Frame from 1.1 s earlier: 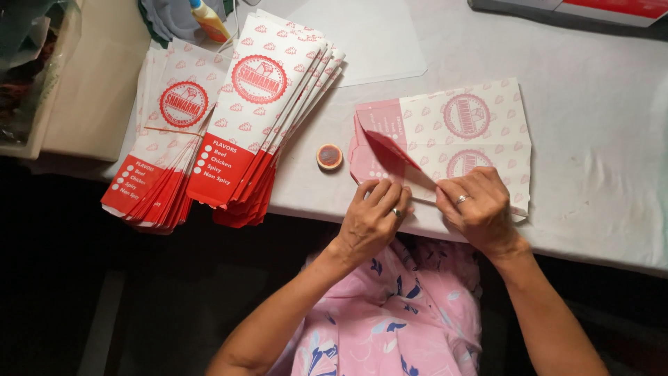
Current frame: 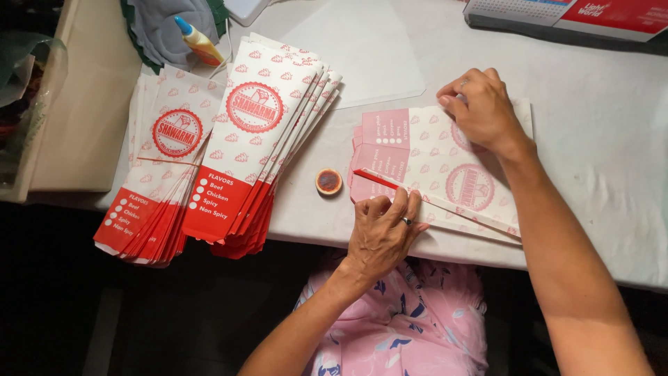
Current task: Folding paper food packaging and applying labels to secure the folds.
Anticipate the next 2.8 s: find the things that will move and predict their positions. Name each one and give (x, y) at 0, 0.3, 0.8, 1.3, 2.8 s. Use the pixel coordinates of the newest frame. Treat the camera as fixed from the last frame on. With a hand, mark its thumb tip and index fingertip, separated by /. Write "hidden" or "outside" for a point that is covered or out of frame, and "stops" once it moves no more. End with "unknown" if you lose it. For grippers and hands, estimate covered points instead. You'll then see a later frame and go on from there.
left hand: (428, 222)/(419, 191) (429, 223)/(415, 193) (427, 220)/(420, 192) (391, 180)/(394, 182) (394, 191)/(393, 194)
right hand: (444, 102)/(446, 100) (446, 103)/(446, 109) (426, 196)/(432, 197) (426, 194)/(427, 197) (492, 220)/(492, 219)

